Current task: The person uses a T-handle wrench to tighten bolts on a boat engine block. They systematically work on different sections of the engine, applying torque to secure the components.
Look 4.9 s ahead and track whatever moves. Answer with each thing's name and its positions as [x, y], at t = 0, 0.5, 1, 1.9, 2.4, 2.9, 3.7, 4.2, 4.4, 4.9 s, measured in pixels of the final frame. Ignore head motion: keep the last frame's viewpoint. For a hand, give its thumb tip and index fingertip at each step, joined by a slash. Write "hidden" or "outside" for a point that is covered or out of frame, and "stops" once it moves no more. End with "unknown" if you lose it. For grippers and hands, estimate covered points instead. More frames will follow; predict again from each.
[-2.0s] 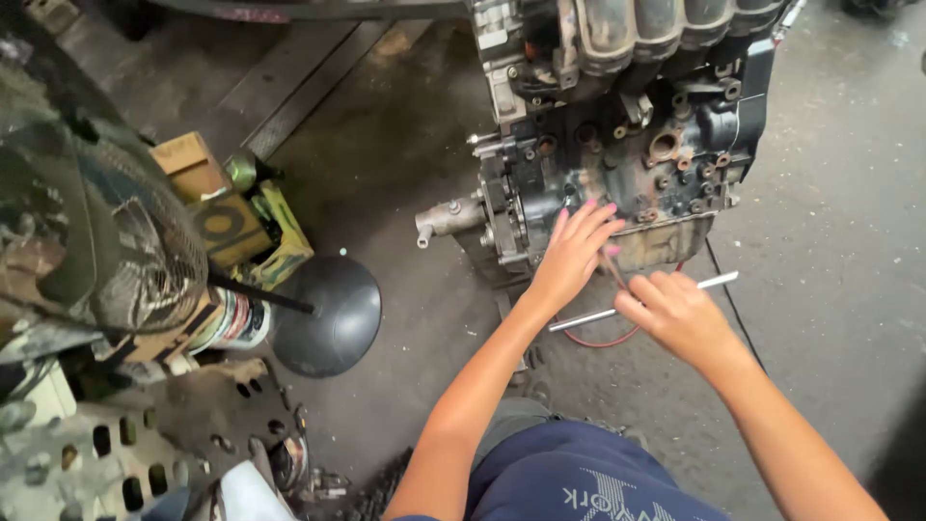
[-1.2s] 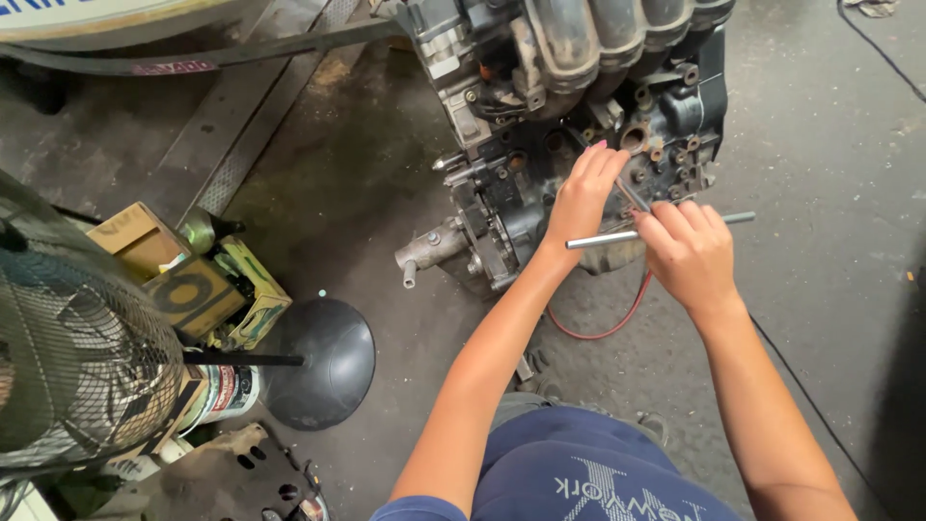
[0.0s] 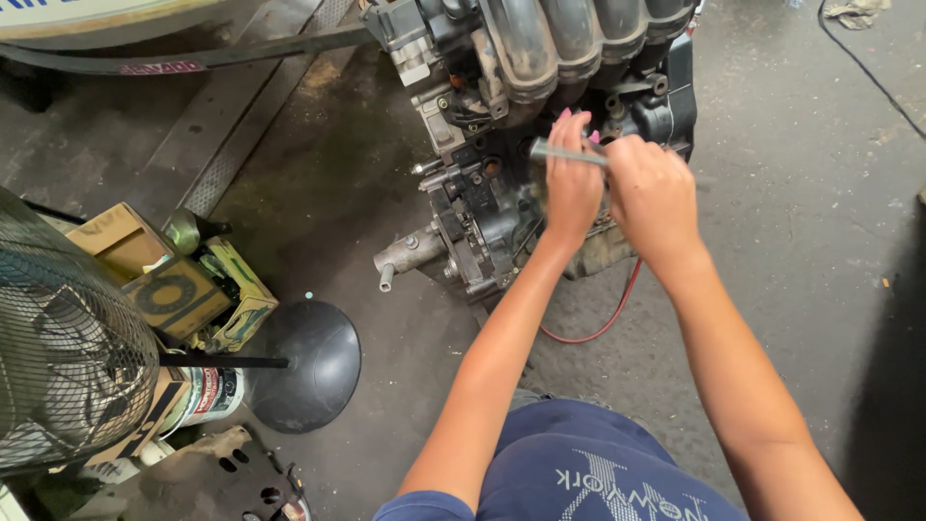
metal T-handle wrench: [600, 159] [615, 173] [599, 182] [607, 180] [587, 179] [592, 185] [611, 192] [599, 176] [593, 178] [609, 178]
left hand: [591, 136]/[589, 118] [594, 129]/[585, 134] [577, 110]/[577, 113] [582, 106]/[582, 123] [563, 109]/[568, 136] [572, 110]/[567, 138] [585, 110]/[586, 126] [565, 109]/[570, 118] [563, 109]/[569, 116] [571, 107]/[575, 119]
right hand: [614, 170]/[614, 162] [693, 134]/[620, 102] [535, 279]/[535, 245] [530, 271]/[525, 221] [592, 252]/[614, 179] [681, 171]/[580, 137] [527, 247]/[506, 211] [599, 239]/[643, 163] [585, 228]/[618, 163] [604, 159]/[558, 137]

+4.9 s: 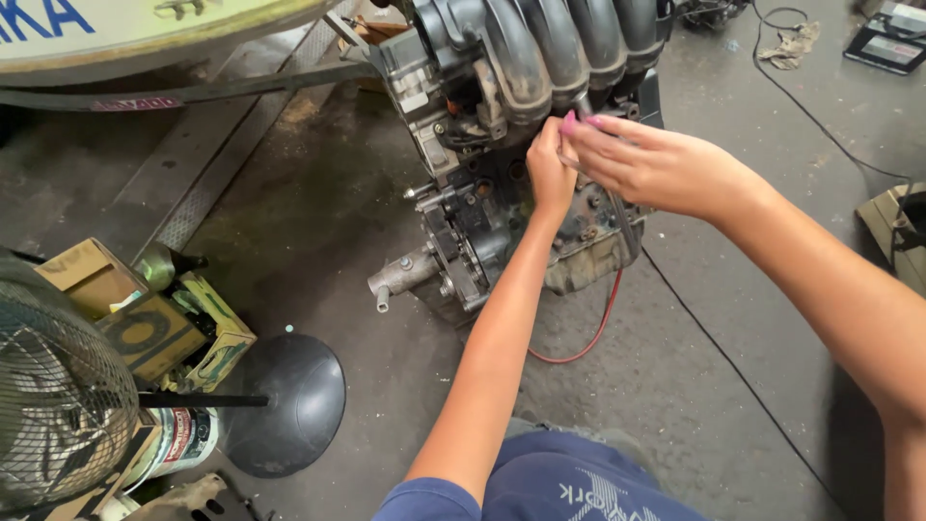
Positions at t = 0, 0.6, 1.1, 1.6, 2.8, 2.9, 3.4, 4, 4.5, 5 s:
metal T-handle wrench: [608, 185] [615, 180] [626, 173] [631, 171] [619, 168] [622, 163] [626, 165] [613, 156] [611, 162] [615, 165]
left hand: [566, 126]/[570, 136] [577, 234]/[576, 215] [521, 187]/[561, 196] [596, 75]/[608, 109] [567, 162]/[566, 141] [600, 196]/[571, 170] [629, 184]/[646, 210] [615, 185]/[627, 220] [621, 191]/[618, 224] [614, 186]/[580, 214]
right hand: [607, 165]/[565, 147] [614, 177]/[641, 157] [631, 182]/[668, 168] [626, 184]/[651, 222] [582, 173]/[598, 148] [569, 182]/[606, 142] [590, 188]/[614, 134] [630, 183]/[608, 127] [621, 185]/[619, 129] [617, 193]/[655, 136]

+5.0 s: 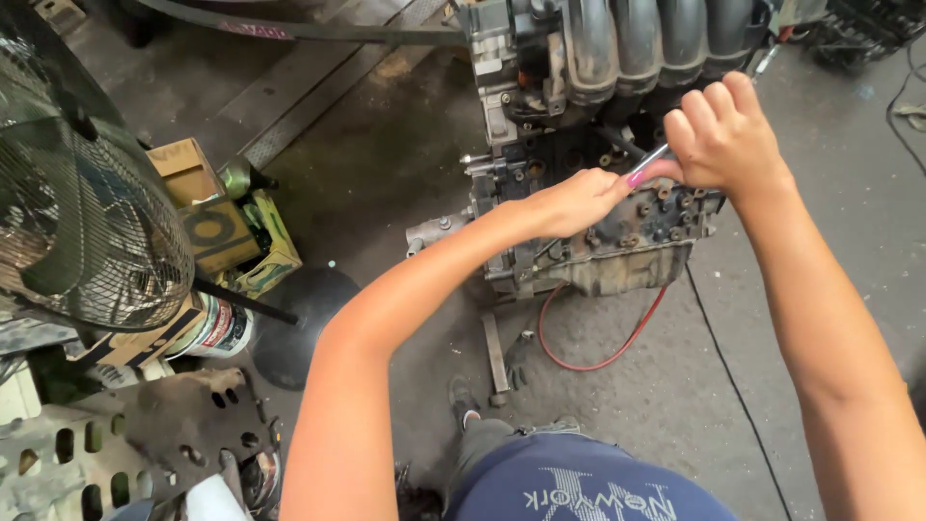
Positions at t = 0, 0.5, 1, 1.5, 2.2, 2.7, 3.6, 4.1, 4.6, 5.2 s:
metal T-handle wrench: [645, 158] [646, 161] [641, 165] [635, 156] [644, 157] [625, 142] [651, 127] [636, 170] [703, 312] [730, 490]
left hand: [638, 178]/[601, 199] [588, 178]/[609, 187] [509, 212]/[556, 211] [488, 159]/[539, 163] [495, 120]/[541, 132] [503, 73]/[552, 94] outside/[658, 26] [582, 175]/[601, 159] [533, 303]/[537, 299] [582, 326]/[583, 324]
right hand: [638, 184]/[694, 138] [633, 192]/[700, 125] [632, 181]/[693, 134] [625, 170]/[696, 154] [647, 176]/[705, 181] [635, 159]/[684, 181] [659, 158]/[675, 208] [633, 184]/[642, 177] [732, 295]/[753, 310] [743, 467]/[737, 482]

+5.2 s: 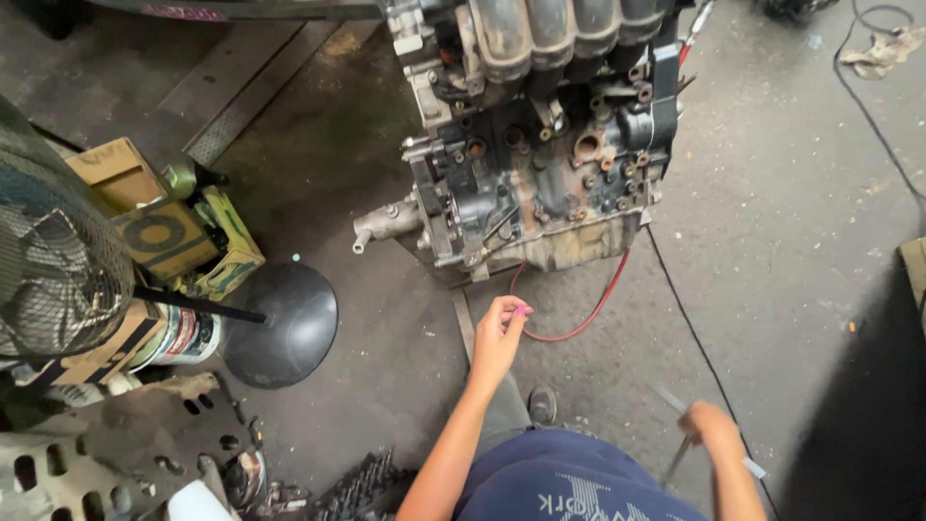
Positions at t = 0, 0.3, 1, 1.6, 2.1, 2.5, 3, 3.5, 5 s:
metal T-handle wrench: [683, 449] [721, 274] [652, 129] [651, 121] [643, 119] [635, 110] [627, 112] [636, 101] [686, 205]
left hand: [522, 310]/[524, 308] [518, 298]/[523, 296] [498, 255]/[504, 253] [496, 265]/[504, 262] [492, 272]/[498, 269] [565, 235]/[572, 228] [672, 168]/[649, 157] [696, 141]/[659, 169] [597, 275]/[577, 227]
right hand: [694, 426]/[689, 441] [755, 300]/[747, 297] [681, 140]/[656, 121] [681, 128]/[655, 112] [666, 127]/[641, 103] [638, 101]/[630, 106] [604, 123]/[601, 123] [593, 107]/[625, 101] [676, 236]/[719, 212]

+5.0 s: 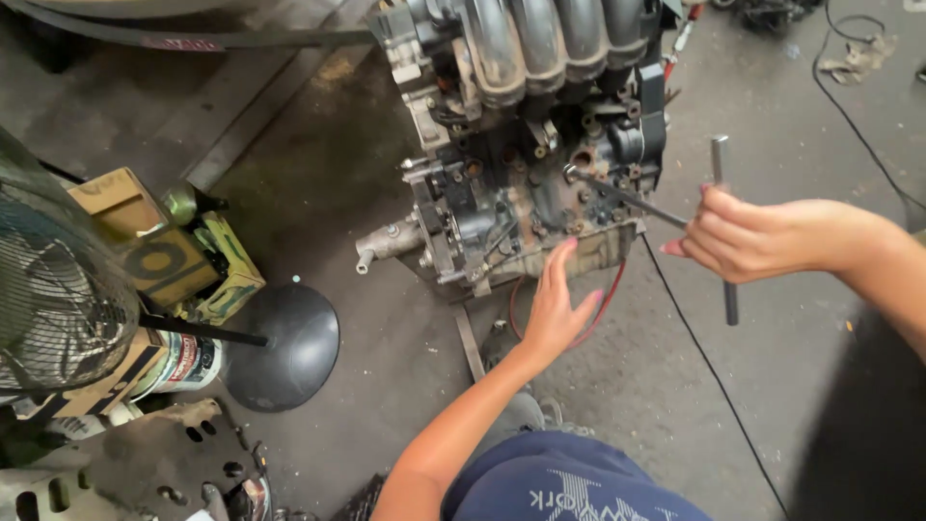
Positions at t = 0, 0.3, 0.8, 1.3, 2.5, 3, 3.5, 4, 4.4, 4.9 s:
metal T-handle wrench: [680, 223] [642, 253] [569, 193] [555, 175] [575, 148] [554, 141] [553, 151] [563, 151] [548, 150] [560, 150]
left hand: [597, 289]/[576, 244] [603, 248]/[593, 212] [549, 192]/[554, 157] [536, 177]/[544, 143] [565, 191]/[602, 197] [550, 168]/[586, 213] [570, 174]/[581, 218] [564, 162]/[553, 212] [552, 161]/[542, 219] [556, 177]/[552, 226]
right hand: [672, 252]/[711, 228] [627, 272]/[657, 245] [546, 222]/[574, 200] [534, 199]/[558, 177] [539, 157]/[563, 144] [514, 152]/[543, 134] [509, 154]/[547, 146] [532, 112]/[559, 133] [568, 176]/[545, 119] [565, 177]/[577, 113]

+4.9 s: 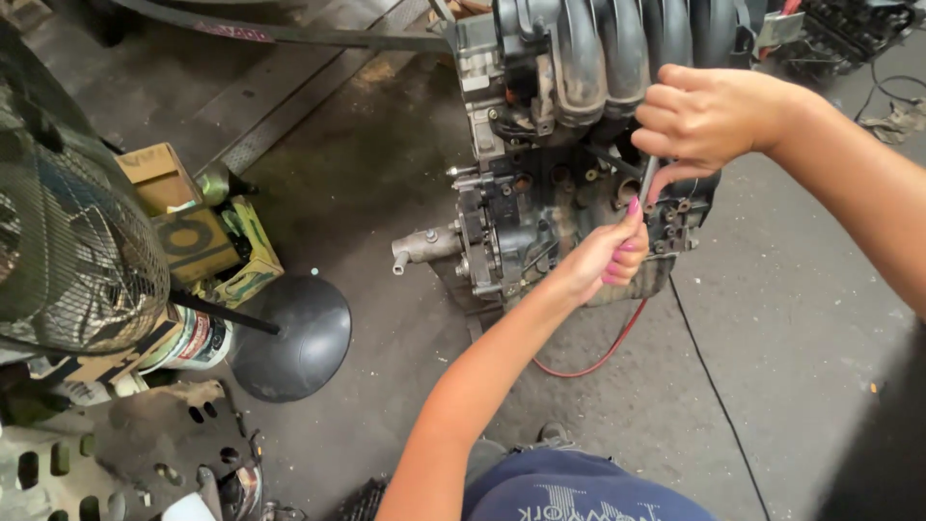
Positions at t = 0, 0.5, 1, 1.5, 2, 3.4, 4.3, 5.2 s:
metal T-handle wrench: [645, 172] [650, 177] [651, 177] [660, 314] [649, 335] [542, 186] [552, 213] [553, 191]
left hand: [637, 199]/[625, 248] [639, 191]/[608, 238] [646, 197]/[628, 239] [632, 329]/[620, 369] [538, 316]/[555, 345] [543, 187]/[544, 177] [548, 157]/[538, 183] [550, 140]/[536, 164]
right hand: [647, 200]/[669, 137] [640, 204]/[688, 139] [690, 147]/[661, 156] [666, 319]/[669, 316] [669, 337]/[647, 343] [548, 183]/[539, 176] [467, 270]/[476, 227] [578, 182]/[630, 123]

